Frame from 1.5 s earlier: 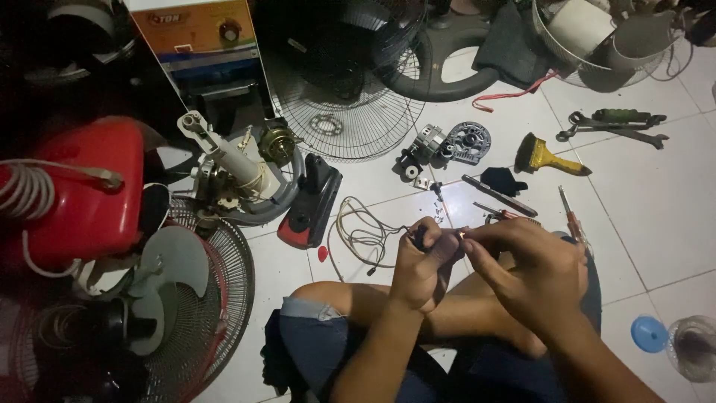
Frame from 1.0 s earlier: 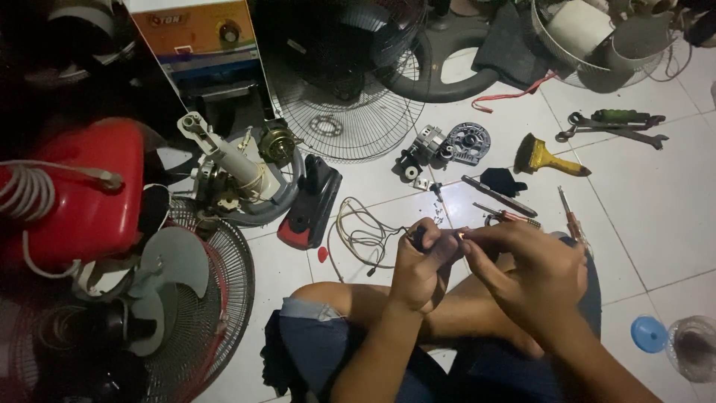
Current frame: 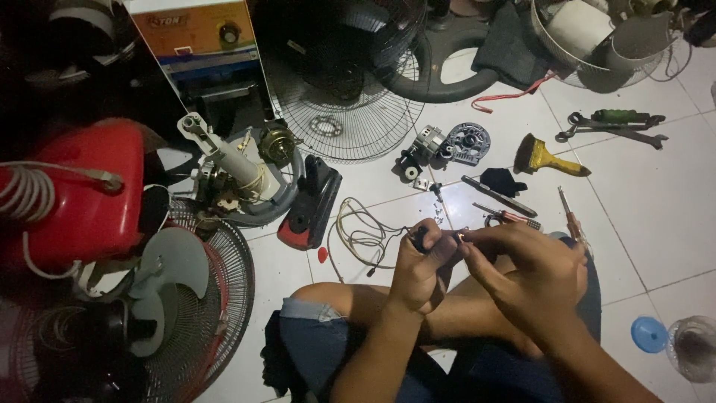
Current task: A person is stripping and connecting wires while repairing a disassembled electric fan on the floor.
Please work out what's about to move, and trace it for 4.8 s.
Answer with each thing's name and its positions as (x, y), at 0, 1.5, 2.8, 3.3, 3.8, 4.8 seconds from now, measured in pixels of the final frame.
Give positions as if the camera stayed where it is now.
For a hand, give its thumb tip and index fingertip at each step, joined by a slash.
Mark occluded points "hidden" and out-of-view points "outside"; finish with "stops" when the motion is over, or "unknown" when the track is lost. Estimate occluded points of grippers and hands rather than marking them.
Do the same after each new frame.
left hand: (447, 243)/(429, 251) (452, 237)/(424, 252) (463, 245)/(432, 258) (464, 247)/(431, 259) (466, 249)/(436, 259) (470, 252)/(434, 263)
right hand: (466, 251)/(473, 234) (478, 245)/(472, 240) (481, 247)/(474, 245) (478, 252)/(476, 242) (479, 259)/(476, 242) (479, 259)/(477, 244)

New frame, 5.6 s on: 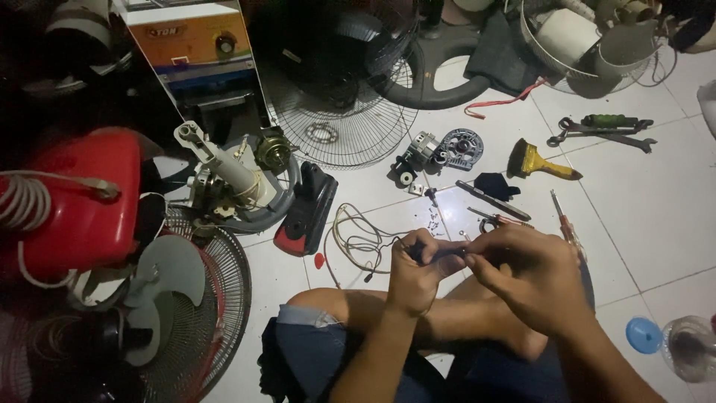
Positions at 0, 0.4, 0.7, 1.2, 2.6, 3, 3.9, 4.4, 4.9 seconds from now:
black plastic fan switch assembly: (435, 252) (431, 248) (432, 247) (433, 249) (432, 253) (432, 253) (375, 247) (357, 224) (366, 220)
left hand: (458, 261)/(427, 262) (447, 255)/(422, 257) (448, 256)/(426, 261) (451, 260)/(426, 261) (456, 266)/(432, 262) (459, 264)/(435, 258) (391, 243)/(371, 245) (372, 217)/(355, 219) (384, 215)/(364, 220)
right hand: (470, 266)/(469, 253) (473, 268)/(467, 250) (475, 272)/(469, 258) (477, 280)/(474, 257) (483, 275)/(475, 250) (485, 277)/(483, 251) (466, 227)/(466, 217) (402, 222)/(401, 224) (397, 218)/(396, 215)

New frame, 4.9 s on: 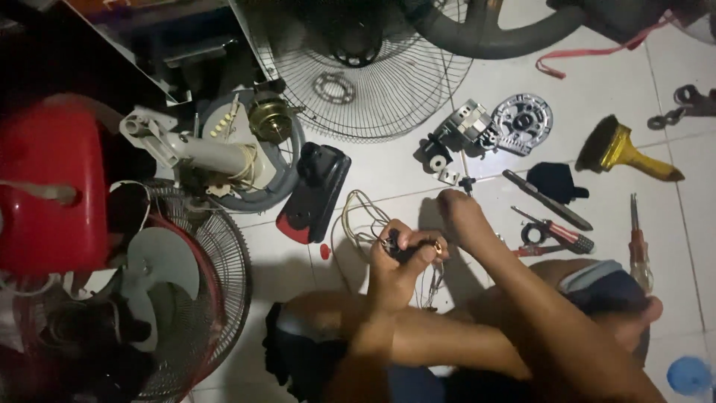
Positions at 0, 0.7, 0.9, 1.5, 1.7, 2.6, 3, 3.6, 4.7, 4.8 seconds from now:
black plastic fan switch assembly: (407, 249) (406, 253) (410, 255) (419, 261) (426, 275) (455, 326) (455, 335) (462, 334) stops
tiny metal contact piece: hidden (439, 246) (443, 249) (453, 254) (465, 263) (511, 331) (509, 342) (514, 333) (518, 334) (519, 336)
left hand: (434, 248)/(404, 245) (431, 250)/(403, 255) (437, 252)/(407, 259) (447, 263)/(414, 270) (458, 276)/(421, 281) (499, 343)/(449, 327) (504, 355)/(450, 334) (506, 358)/(451, 338) (510, 362)/(456, 344) (512, 362)/(457, 343)
right hand: (443, 207)/(442, 201) (458, 257)/(450, 247) (455, 259)/(448, 249) (455, 262)/(449, 259) (474, 268)/(461, 272) (528, 340)/(534, 342) (526, 363)/(526, 352) (522, 356)/(519, 340) (528, 358)/(522, 333) (526, 358)/(524, 333)

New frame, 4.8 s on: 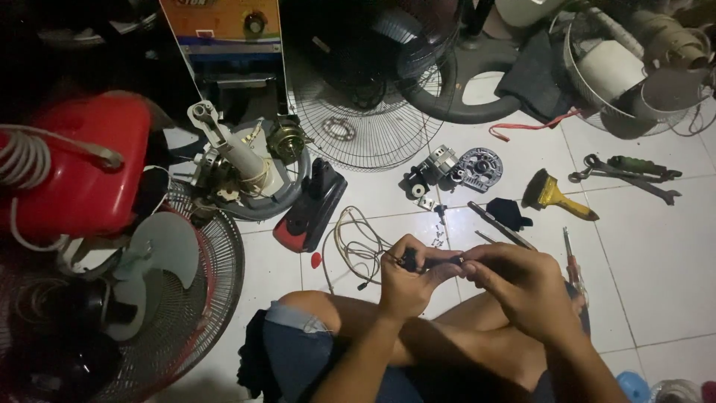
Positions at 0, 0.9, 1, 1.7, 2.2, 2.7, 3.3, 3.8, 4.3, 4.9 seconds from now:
black plastic fan switch assembly: (426, 262) (430, 262) (431, 262) (432, 258) (438, 260) (437, 260) (439, 263) (439, 264) (440, 265) (442, 270)
left hand: (458, 272)/(421, 266) (459, 270)/(423, 266) (459, 272)/(424, 267) (457, 267)/(427, 264) (461, 273)/(433, 262) (455, 272)/(434, 258) (461, 274)/(436, 265) (462, 275)/(437, 264) (468, 278)/(434, 266) (469, 279)/(438, 271)
right hand: (467, 273)/(465, 261) (474, 262)/(463, 269) (474, 266)/(465, 265) (471, 273)/(469, 263) (477, 279)/(476, 267) (496, 278)/(494, 258) (484, 281)/(484, 268) (485, 283)/(485, 269) (489, 286)/(487, 276) (481, 282)/(482, 270)

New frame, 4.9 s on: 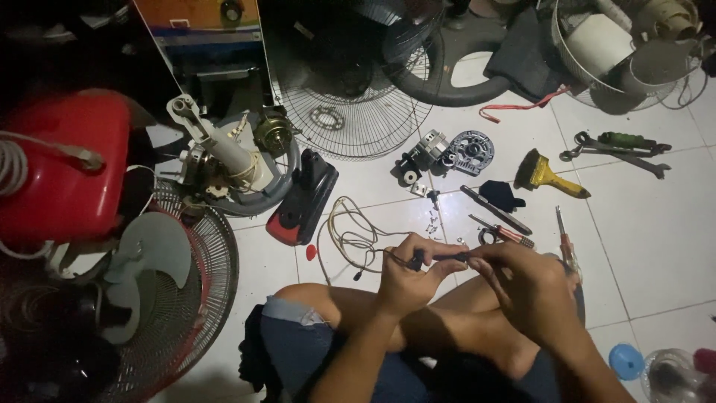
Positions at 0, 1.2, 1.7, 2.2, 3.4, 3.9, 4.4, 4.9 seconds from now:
black plastic fan switch assembly: (436, 259) (428, 253) (429, 253) (429, 254) (425, 247) (390, 239) (389, 236) (397, 240)
left hand: (463, 266)/(432, 260) (452, 263)/(416, 252) (453, 264)/(422, 254) (454, 262)/(425, 255) (452, 262)/(416, 250) (418, 244)/(389, 242) (414, 236)/(389, 239) (421, 240)/(395, 243)
right hand: (476, 269)/(476, 256) (467, 270)/(466, 258) (473, 273)/(465, 255) (477, 272)/(466, 249) (478, 271)/(475, 254) (451, 271)/(448, 268) (433, 281)/(434, 283) (439, 252)/(439, 246)

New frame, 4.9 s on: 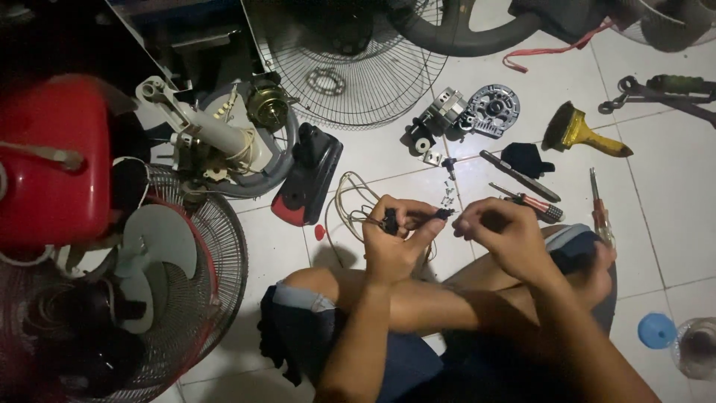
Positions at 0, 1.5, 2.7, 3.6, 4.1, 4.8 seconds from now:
black plastic fan switch assembly: (409, 221) (431, 231) (394, 215) (334, 196) (427, 229) (485, 373)
left hand: (438, 220)/(407, 223) (459, 224)/(424, 248) (425, 210)/(392, 222) (358, 189)/(331, 200) (446, 245)/(418, 229) (470, 370)/(483, 363)
right hand: (459, 228)/(459, 221) (473, 229)/(476, 222) (477, 193)/(481, 187) (374, 171)/(372, 165) (516, 233)/(512, 223) (544, 381)/(550, 349)

